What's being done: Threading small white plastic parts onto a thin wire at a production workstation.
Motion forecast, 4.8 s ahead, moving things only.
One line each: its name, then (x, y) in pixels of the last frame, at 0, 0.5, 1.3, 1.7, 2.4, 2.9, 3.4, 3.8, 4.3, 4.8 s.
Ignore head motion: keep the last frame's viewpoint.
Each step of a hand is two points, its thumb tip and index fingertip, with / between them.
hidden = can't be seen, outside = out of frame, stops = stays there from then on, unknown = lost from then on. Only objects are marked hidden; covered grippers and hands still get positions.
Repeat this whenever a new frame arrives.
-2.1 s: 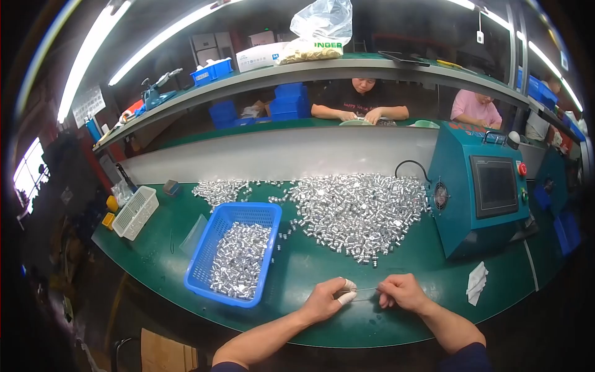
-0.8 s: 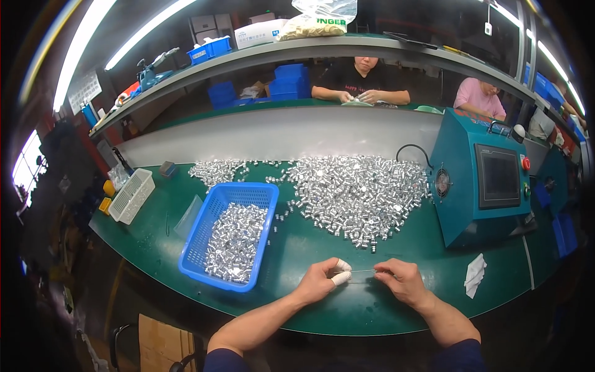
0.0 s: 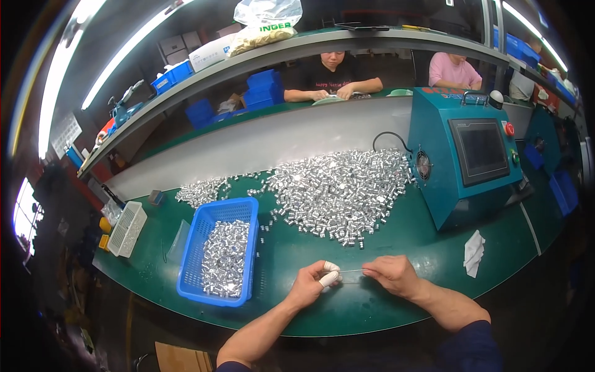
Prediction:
thin metal hex key: (354, 271) (353, 273) (351, 274) (350, 280) (344, 282) (346, 274) (358, 268) stops
small silver metal sleeve: (338, 272) (337, 274) (336, 276) (333, 283) (330, 286) (327, 274) (341, 269) stops
left hand: (336, 275)/(337, 273) (335, 275)/(337, 271) (335, 279)/(334, 273) (332, 287)/(331, 282) (330, 289)/(329, 285) (326, 277)/(326, 270) (340, 273)/(340, 268) stops
right hand: (366, 272)/(365, 265) (364, 277)/(363, 270) (367, 272)/(360, 272) (362, 284)/(362, 278) (356, 288)/(356, 283) (364, 278)/(362, 266) (370, 261)/(370, 269) (367, 273)/(367, 267) (368, 267)/(367, 266) (367, 271)/(367, 271)

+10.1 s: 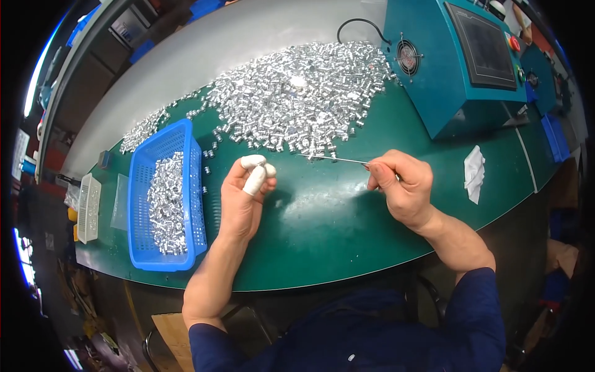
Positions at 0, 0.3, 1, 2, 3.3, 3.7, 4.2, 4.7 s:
thin metal hex key: (344, 160) (327, 187) (328, 186) (326, 184) (327, 185) (331, 199) (325, 187) (324, 193)
small silver metal sleeve: (263, 166) (283, 181) (288, 183) (290, 184) (300, 190) (305, 200) (300, 191) hidden
left hand: (263, 170)/(265, 161) (289, 190)/(282, 173) (295, 193)/(286, 180) (292, 193)/(287, 182) (301, 196)/(298, 193) (305, 203)/(304, 201) (302, 200)/(297, 195) unknown
right hand: (369, 172)/(367, 174) (361, 188)/(361, 186) (357, 192)/(359, 189) (351, 185)/(352, 180) (342, 189)/(344, 183) (346, 202)/(347, 189) (344, 185)/(343, 186) (342, 184)/(334, 192)

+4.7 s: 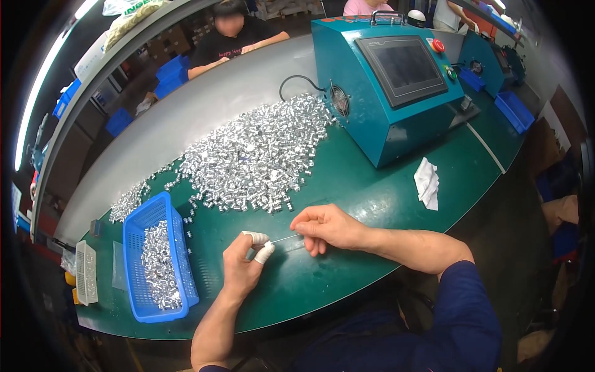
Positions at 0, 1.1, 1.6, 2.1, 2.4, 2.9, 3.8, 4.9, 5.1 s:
thin metal hex key: (286, 238) (284, 238) (285, 238) (282, 242) (283, 239) (284, 233) (283, 235) (279, 221) (285, 223)
small silver metal sleeve: hidden (265, 241) (265, 242) (265, 244) (263, 241) (262, 236) (262, 238) (252, 228) (257, 233)
right hand: (299, 228)/(295, 236) (300, 243)/(297, 233) (299, 235)/(297, 228) (297, 242)/(298, 247) (300, 240)/(298, 234) (300, 229)/(298, 223) (299, 226)/(298, 230) (305, 216)/(307, 225) (305, 218)/(305, 220)

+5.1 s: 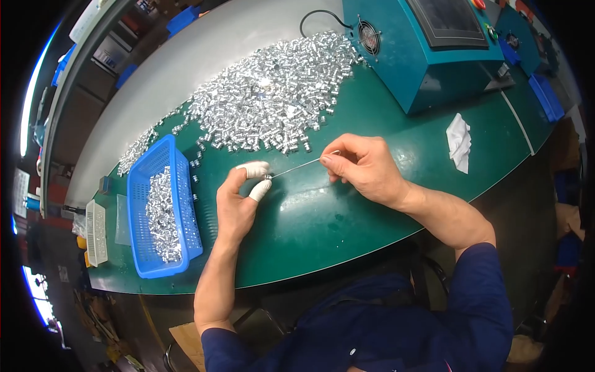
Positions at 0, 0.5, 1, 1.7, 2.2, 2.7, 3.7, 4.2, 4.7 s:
thin metal hex key: (300, 166) (306, 173) (306, 174) (302, 172) (301, 177) (301, 174) (299, 181) stops
small silver metal sleeve: (268, 177) (274, 185) (277, 185) (281, 185) stops
left hand: (268, 185)/(264, 174) (276, 192)/(272, 180) (279, 192)/(275, 181) stops
right hand: (324, 160)/(323, 164) (332, 165)/(326, 163) (328, 169)/(324, 165) (316, 169)/(315, 166) (315, 170)/(314, 178) (315, 176)/(315, 170) (317, 186)/(315, 172) stops

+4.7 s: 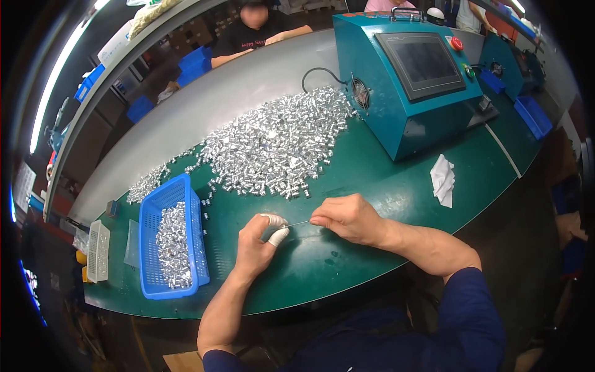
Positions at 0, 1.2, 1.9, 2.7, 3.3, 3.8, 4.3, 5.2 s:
right hand: (315, 223)/(315, 214) (314, 217)/(311, 222) (312, 216)/(310, 219) (312, 218)/(321, 226) (313, 222)/(322, 219) (309, 220)/(319, 222) (309, 215)/(318, 226) (312, 209)/(308, 206)

